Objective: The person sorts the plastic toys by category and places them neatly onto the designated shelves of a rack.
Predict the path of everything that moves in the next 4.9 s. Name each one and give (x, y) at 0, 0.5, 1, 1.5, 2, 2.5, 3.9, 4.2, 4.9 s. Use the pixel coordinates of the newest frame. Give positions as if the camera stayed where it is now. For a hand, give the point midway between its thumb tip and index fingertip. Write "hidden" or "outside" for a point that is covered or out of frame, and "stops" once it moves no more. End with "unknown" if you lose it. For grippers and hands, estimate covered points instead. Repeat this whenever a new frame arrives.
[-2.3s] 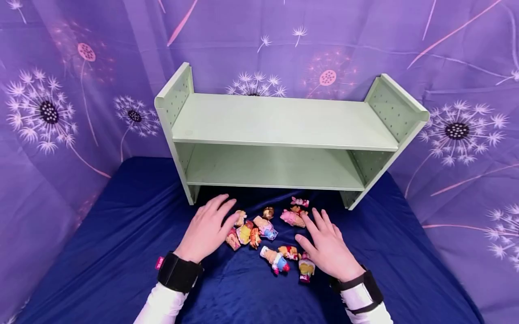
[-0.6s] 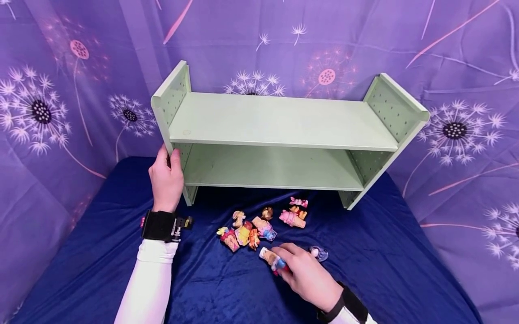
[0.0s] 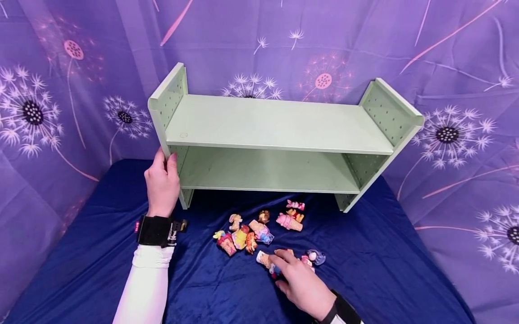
blue ice cream figure with red cherry: (269, 263) (266, 264) (273, 250) (281, 227) (274, 199) (239, 170) (199, 165) (200, 164) (202, 161)
right hand: (275, 271) (273, 267) (282, 251) (290, 226) (284, 197) (245, 164) (202, 150) (204, 145) (214, 148)

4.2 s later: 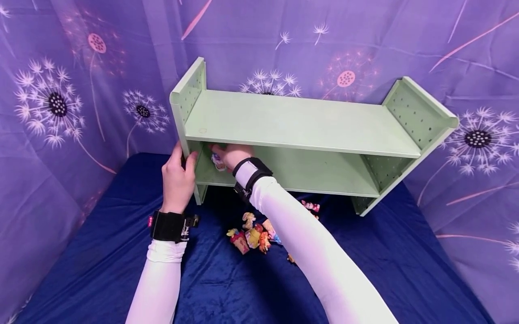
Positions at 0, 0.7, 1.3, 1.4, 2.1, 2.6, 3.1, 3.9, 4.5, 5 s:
pink ice cream cone figure: (306, 224) (306, 224) (306, 224) (306, 224) (306, 224) (306, 224) (306, 224) (296, 223) (304, 225) (297, 208)
right hand: (221, 142) (231, 145) (260, 163) (266, 164) (310, 183) (316, 195) (297, 212) (300, 228) (303, 222) (300, 204)

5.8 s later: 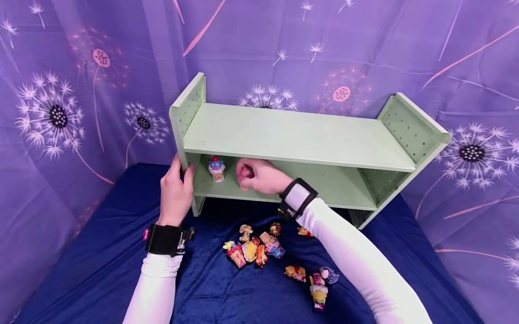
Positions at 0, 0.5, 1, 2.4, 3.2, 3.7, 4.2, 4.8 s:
right hand: (244, 181) (241, 176) (240, 173) (258, 181) (291, 232) (288, 245) (279, 249) (281, 250)

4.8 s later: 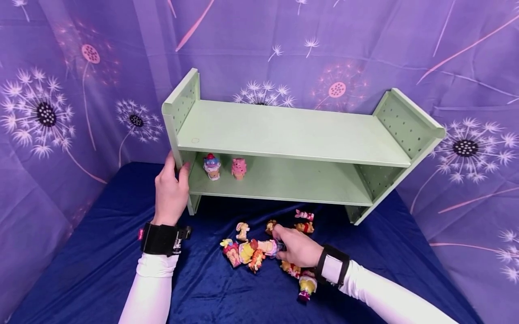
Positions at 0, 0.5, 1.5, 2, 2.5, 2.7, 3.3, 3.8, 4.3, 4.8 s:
blue and lilac ice cream cone figure: (270, 247) (277, 244) (281, 194) (270, 172) (262, 169) stops
right hand: (277, 247) (281, 242) (286, 189) (268, 170) (259, 165) (258, 166) (255, 165) (254, 165) (257, 164) (277, 190)

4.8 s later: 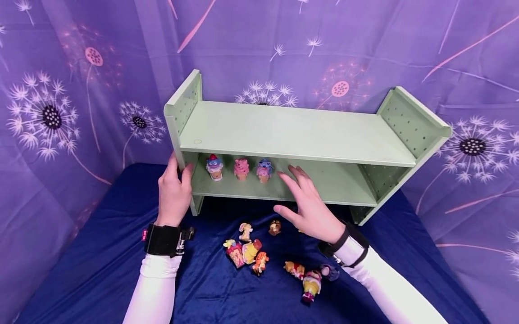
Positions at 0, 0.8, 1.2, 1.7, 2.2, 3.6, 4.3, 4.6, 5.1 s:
pink bear sundae figure in yellow cup: (311, 285) (311, 285) (311, 285) (312, 286) (313, 290) (320, 244) (300, 187) (293, 177) (288, 174)
right hand: (280, 191) (312, 224) (316, 256) (308, 274) (308, 283) (321, 246) (297, 187) (289, 176) (283, 175)

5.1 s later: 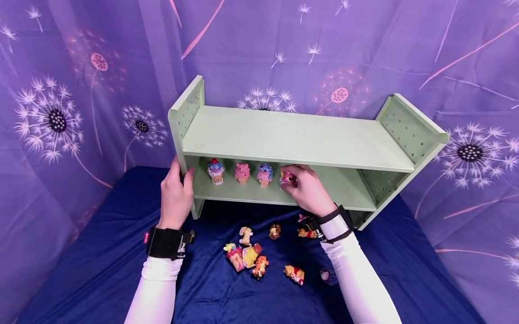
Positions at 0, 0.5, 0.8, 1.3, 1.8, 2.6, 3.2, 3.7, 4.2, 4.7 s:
red ice cream figure with yellow top: (234, 257) (234, 257) (234, 257) (234, 257) (234, 257) (234, 257) (230, 253) (226, 249) (229, 253) (235, 240)
right hand: (283, 178) (287, 177) (288, 178) (284, 174) (289, 171) (251, 218) (213, 250) (228, 252) (233, 258) (230, 237)

